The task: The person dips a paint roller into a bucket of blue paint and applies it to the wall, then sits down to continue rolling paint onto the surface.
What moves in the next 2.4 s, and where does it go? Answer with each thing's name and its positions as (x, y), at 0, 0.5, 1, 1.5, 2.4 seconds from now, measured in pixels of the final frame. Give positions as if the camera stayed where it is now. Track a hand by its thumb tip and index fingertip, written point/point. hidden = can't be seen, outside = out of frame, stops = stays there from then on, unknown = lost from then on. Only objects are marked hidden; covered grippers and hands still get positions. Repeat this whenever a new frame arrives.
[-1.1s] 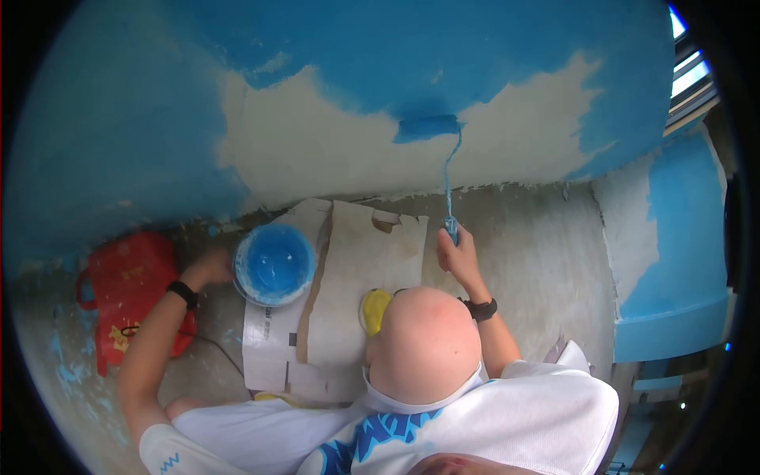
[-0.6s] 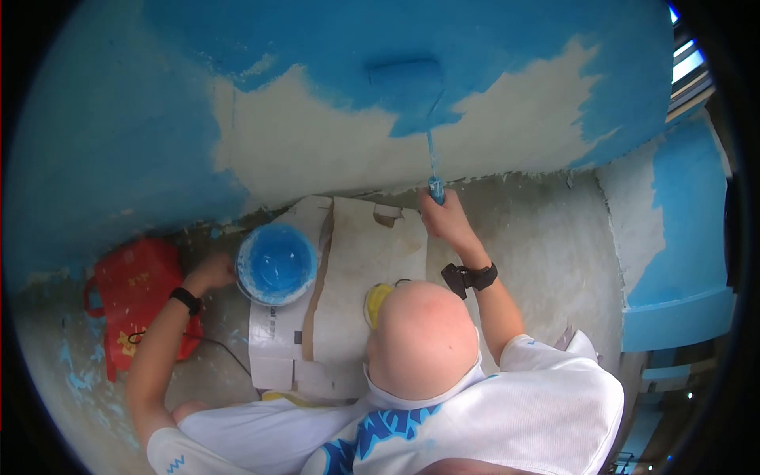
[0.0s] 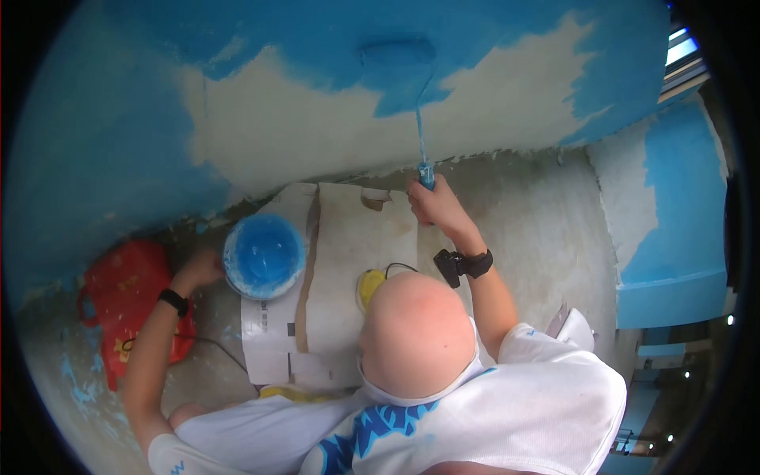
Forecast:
small blue paint roller: (419, 100) (416, 93) (455, 116) (512, 77) (497, 67)
right hand: (411, 185)/(425, 202) (405, 182)/(419, 198) (436, 193)/(445, 205) (473, 140)/(483, 154) (443, 134)/(451, 149)

